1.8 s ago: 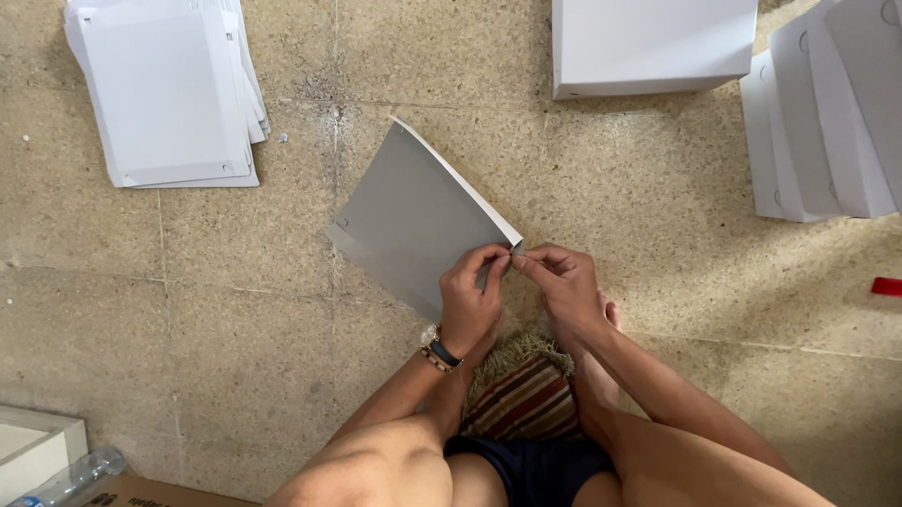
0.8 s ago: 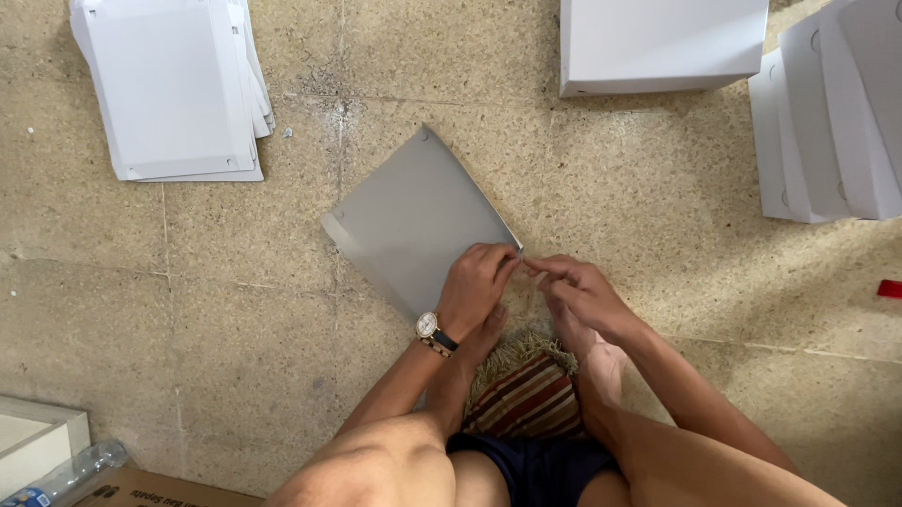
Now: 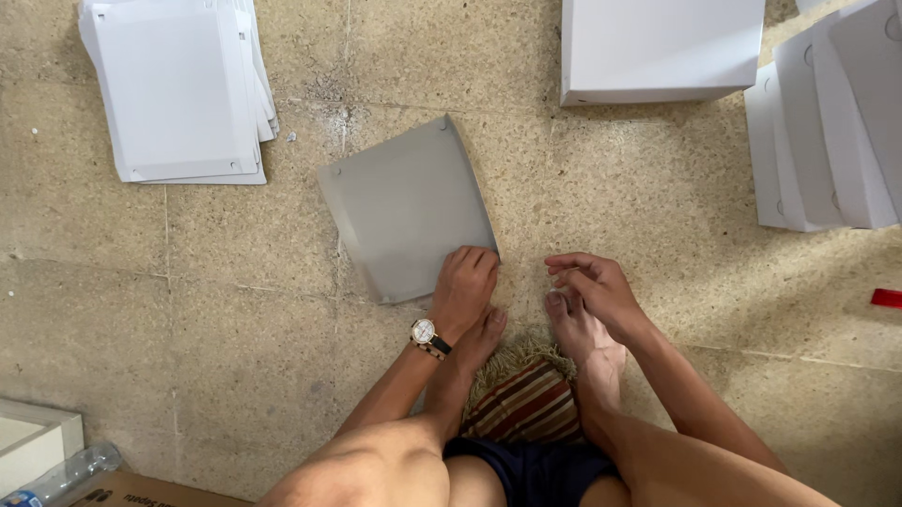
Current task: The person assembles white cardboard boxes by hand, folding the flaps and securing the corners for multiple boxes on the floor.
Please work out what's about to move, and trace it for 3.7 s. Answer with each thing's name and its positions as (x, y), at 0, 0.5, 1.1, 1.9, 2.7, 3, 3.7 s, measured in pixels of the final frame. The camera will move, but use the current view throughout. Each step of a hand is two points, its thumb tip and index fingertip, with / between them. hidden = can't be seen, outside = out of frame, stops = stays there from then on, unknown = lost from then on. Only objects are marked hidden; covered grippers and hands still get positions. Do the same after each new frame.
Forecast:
shallow cardboard box lid, grey inside: (409, 210) (409, 207) (420, 217) (421, 226) (390, 225) (394, 222) (409, 215)
left hand: (496, 268)/(494, 266) (493, 270)/(489, 271) (501, 274)/(504, 267) (498, 282)/(500, 277) (458, 296)/(455, 296) (460, 291)/(458, 292) (467, 291)/(461, 294)
right hand: (562, 276)/(546, 258) (550, 278)/(535, 262) (511, 277)/(511, 276) (504, 289)/(512, 286) (475, 266)/(484, 274) (481, 263)/(488, 278) (488, 270)/(486, 286)

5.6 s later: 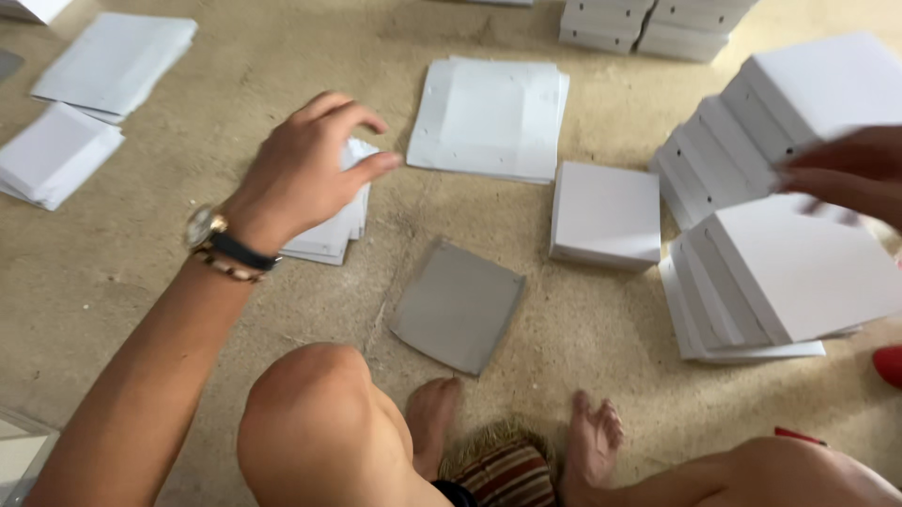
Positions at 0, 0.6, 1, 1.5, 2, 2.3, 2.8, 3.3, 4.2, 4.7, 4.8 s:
shallow cardboard box lid, grey inside: (457, 307) (459, 267) (473, 222) (536, 207) (565, 195) (540, 227) (532, 239) (538, 242) (499, 223) (466, 185) (462, 174)
left hand: (395, 160)/(379, 134) (491, 356)/(466, 321) (469, 203)/(452, 186) (553, 142)/(551, 88) (560, 108)/(566, 94) (561, 137)/(565, 120) (567, 155)/(570, 140) (572, 149)/(579, 129) (562, 153)/(576, 150) (567, 164)/(561, 158) (572, 161)/(559, 151)
right hand: (787, 176)/(780, 163) (494, 274)/(524, 279) (524, 207)/(529, 208) (638, 189)/(614, 152) (643, 137)/(634, 109) (622, 156)/(606, 137) (618, 165)/(599, 155) (616, 166)/(606, 152) (581, 192)/(576, 180) (577, 185)/(575, 190) (573, 178)/(569, 185)

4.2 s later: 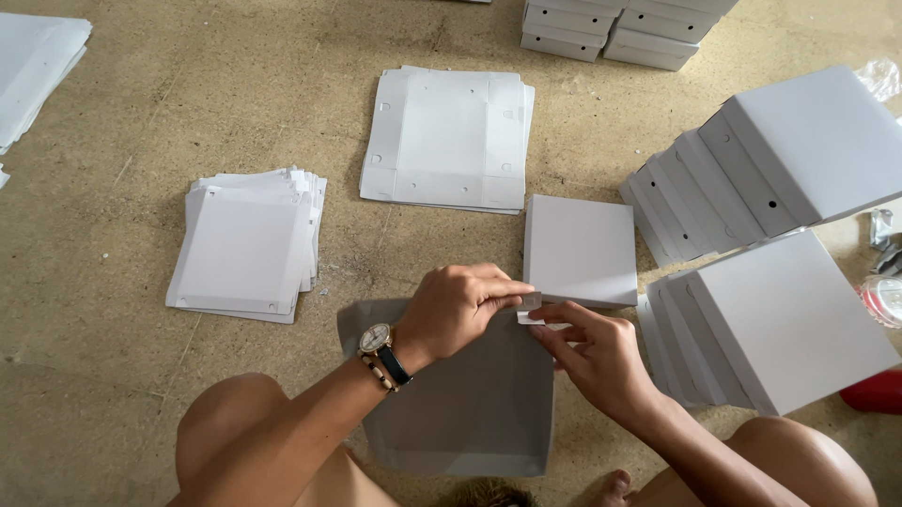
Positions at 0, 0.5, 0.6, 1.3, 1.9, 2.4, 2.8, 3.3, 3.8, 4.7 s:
shallow cardboard box lid, grey inside: (454, 386) (423, 343) (421, 332) (522, 235) (491, 214) (471, 220) (460, 220) (492, 256) (567, 226) (564, 161)
left hand: (518, 297)/(532, 293) (523, 307)/(518, 300) (527, 304)/(515, 294) (527, 286)/(514, 295) (533, 299)/(527, 302) (535, 302)/(527, 298) (536, 305)/(530, 301) (516, 296)/(516, 295) (520, 339)/(514, 326) (511, 288)/(503, 275)
right hand: (538, 331)/(532, 317) (533, 325)/(532, 325) (529, 319)/(526, 321) (550, 299)/(542, 297) (551, 298)/(549, 290) (545, 299)/(543, 287) (535, 309)/(537, 299) (549, 321)/(524, 309) (597, 274)/(618, 255) (667, 257)/(651, 242)

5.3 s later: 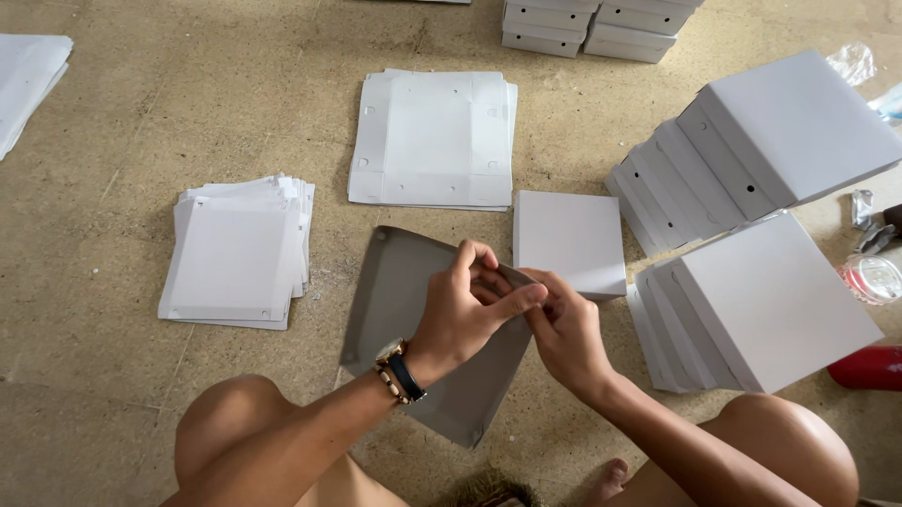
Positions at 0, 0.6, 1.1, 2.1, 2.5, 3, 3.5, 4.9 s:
shallow cardboard box lid, grey inside: (434, 335) (449, 295) (439, 307) (440, 292) (437, 295) (452, 281) (459, 265) (477, 240)
left hand: (537, 293)/(496, 270) (502, 278)/(481, 263) (517, 288)/(500, 284) (510, 289)/(506, 297) (519, 306)/(523, 303) (528, 318)/(530, 300) (522, 314)/(538, 304) (515, 297)/(506, 276)
right hand: (521, 295)/(509, 268) (520, 288)/(530, 275) (532, 290)/(530, 291) (529, 297)/(527, 289) (534, 300)/(531, 293) (523, 314)/(534, 279) (520, 307)/(535, 279) (520, 294)/(529, 277)

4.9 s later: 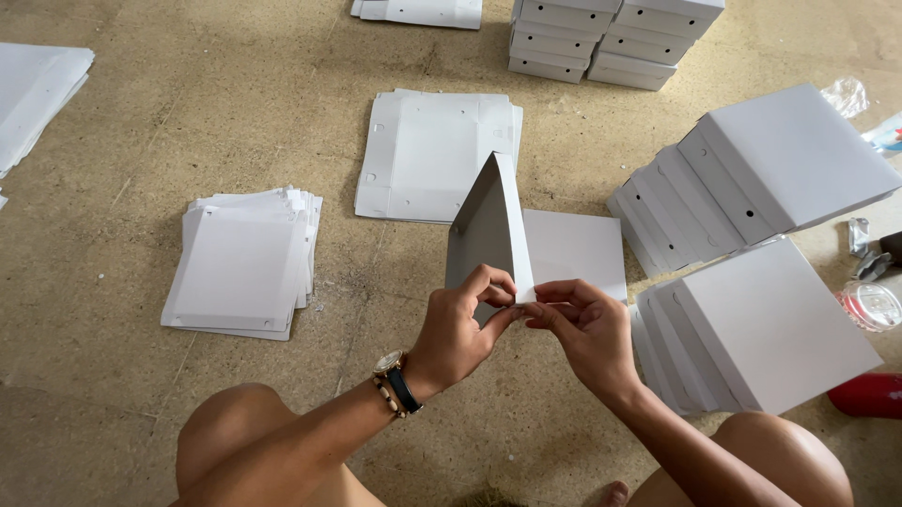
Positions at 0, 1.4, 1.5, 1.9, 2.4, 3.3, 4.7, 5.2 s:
shallow cardboard box lid, grey inside: (486, 253) (517, 255) (513, 266) (510, 282) (524, 370) (488, 400) (431, 365) (431, 365)
left hand: (523, 311)/(514, 290) (453, 222)/(403, 179) (439, 235)/(434, 214) (434, 242)/(435, 224) (451, 266)/(447, 240) (421, 340)/(395, 320) (355, 337)/(347, 318) (356, 336)/(346, 311)
right hand: (526, 308)/(536, 291) (636, 261)/(647, 212) (631, 257)/(638, 217) (626, 249)/(636, 241) (602, 277)/(596, 276) (543, 318)/(542, 323) (446, 236)/(451, 225) (454, 222)/(444, 196)

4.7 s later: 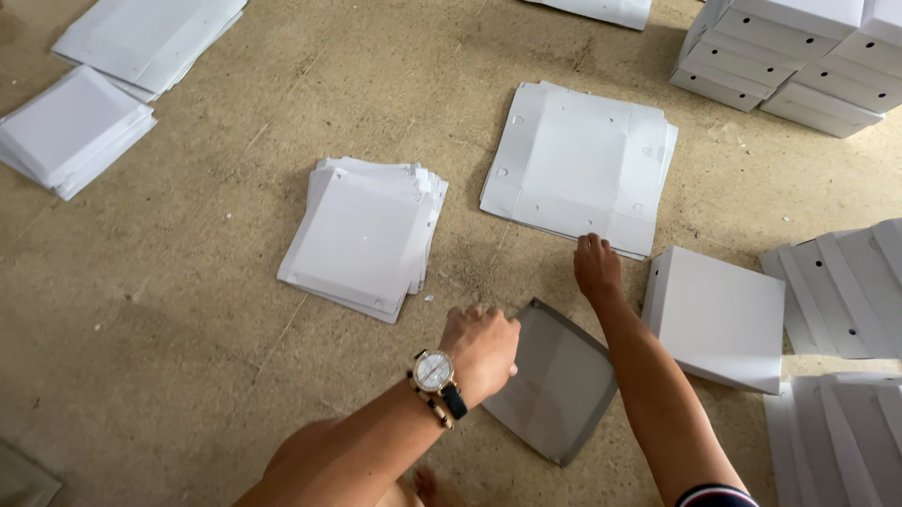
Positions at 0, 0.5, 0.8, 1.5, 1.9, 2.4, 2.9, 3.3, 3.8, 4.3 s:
large flat cardboard box blank with holes: (578, 163) (577, 162) (576, 161) (578, 167) (678, 132) (734, 353) (788, 402) (755, 411) (632, 377) (698, 430)
left hand: (515, 366)/(502, 340) (505, 360)/(496, 329) (515, 357)/(502, 328) (517, 352)/(503, 318) (558, 323)/(525, 259) (609, 275)/(560, 225) (690, 308)/(676, 252) (664, 310)/(621, 242) (660, 329)/(696, 306) (777, 384)/(788, 324)
right hand: (578, 257)/(585, 246) (582, 241)/(578, 211) (586, 243)/(579, 219) (595, 244)/(587, 247) (842, 161)/(816, 153) outside outside outside outside (811, 440)/(785, 395)

